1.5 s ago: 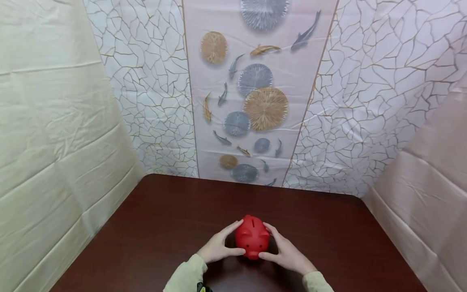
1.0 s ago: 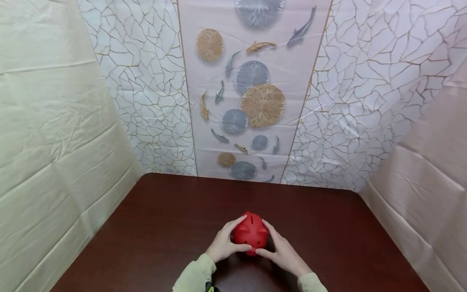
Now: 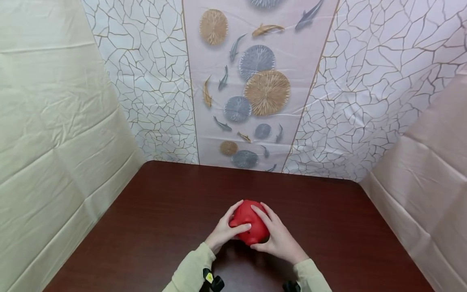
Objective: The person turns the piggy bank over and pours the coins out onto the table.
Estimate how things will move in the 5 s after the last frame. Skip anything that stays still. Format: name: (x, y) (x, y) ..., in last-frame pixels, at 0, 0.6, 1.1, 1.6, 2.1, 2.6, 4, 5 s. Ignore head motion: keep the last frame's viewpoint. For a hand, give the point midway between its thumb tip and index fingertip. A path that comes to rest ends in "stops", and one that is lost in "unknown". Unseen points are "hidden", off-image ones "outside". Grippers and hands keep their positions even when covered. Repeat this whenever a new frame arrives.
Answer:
red piggy bank: (250, 221) (255, 216) (256, 221) (256, 225) (257, 217) (260, 221) (260, 228) (264, 228)
black round stopper: hidden hidden hidden hidden (262, 208) (262, 213) (261, 218) (268, 220)
left hand: (251, 211) (248, 206) (248, 210) (255, 215) (250, 208) (263, 212) (266, 219) (273, 220)
right hand: (255, 224) (266, 215) (262, 220) (259, 226) (267, 215) (267, 219) (267, 217) (272, 219)

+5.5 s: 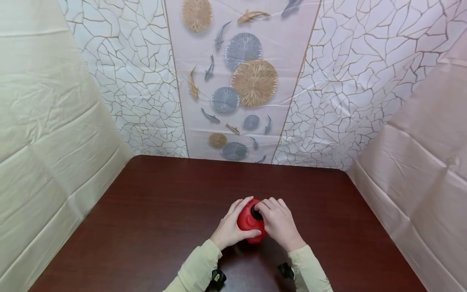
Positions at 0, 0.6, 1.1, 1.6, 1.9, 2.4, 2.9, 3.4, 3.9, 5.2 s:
red piggy bank: (252, 221) (253, 220) (252, 220) (252, 219) (251, 218) (253, 212) (249, 206) (244, 207) (245, 214) (247, 211)
black round stopper: (256, 213) (277, 210) (278, 233) hidden hidden hidden hidden hidden hidden hidden
left hand: (260, 212) (260, 212) (259, 211) (258, 212) (257, 212) (251, 213) (248, 205) (247, 207) (254, 217) (245, 209)
right hand: (262, 209) (284, 208) (284, 227) (260, 207) (255, 209) (261, 202) (267, 197) (259, 206) (251, 215) (257, 212)

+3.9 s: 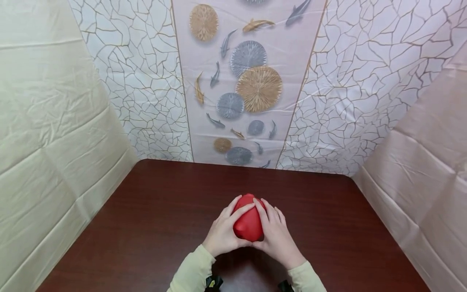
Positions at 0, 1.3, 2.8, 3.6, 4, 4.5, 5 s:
red piggy bank: (249, 218) (251, 215) (251, 211) (247, 216) (247, 223) (250, 215) (250, 204)
left hand: (258, 221) (249, 212) (250, 220) (244, 205) (245, 204) (250, 211) (249, 212)
right hand: (256, 220) (261, 216) (262, 215) (259, 209) stops

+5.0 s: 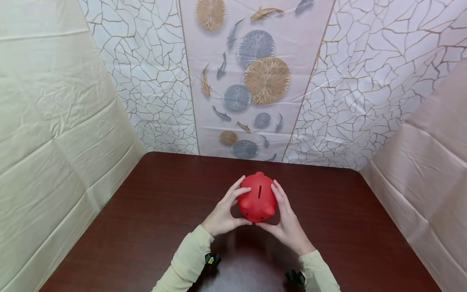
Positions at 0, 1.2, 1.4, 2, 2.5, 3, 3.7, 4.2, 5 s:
red piggy bank: (257, 198) (256, 202) (256, 203) (253, 218) (256, 199) (256, 193) (258, 197) (254, 197) (252, 200)
left hand: (256, 205) (254, 194) (253, 194) (252, 203) (254, 197) (254, 198) (252, 200) (252, 201) (249, 192)

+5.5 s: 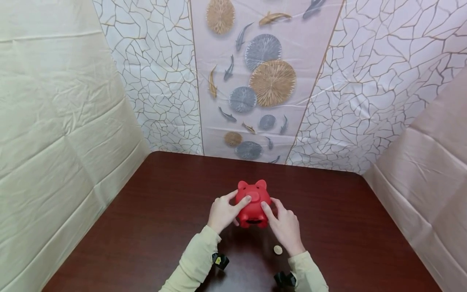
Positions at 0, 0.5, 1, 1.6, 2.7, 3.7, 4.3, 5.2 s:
left hand: (251, 192) (254, 196) (255, 201) (255, 206) (250, 203) (254, 198) (253, 202) (255, 204)

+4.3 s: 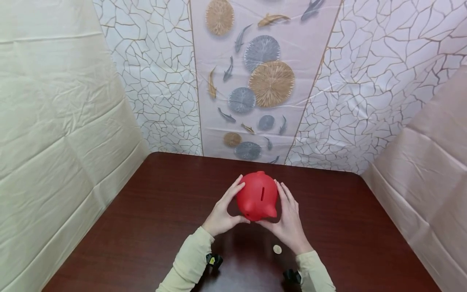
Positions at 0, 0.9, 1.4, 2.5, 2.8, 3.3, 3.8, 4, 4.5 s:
red piggy bank: (257, 196) (260, 199) (255, 203) (253, 205) (252, 206) (255, 203) (257, 203) (258, 197) (260, 191)

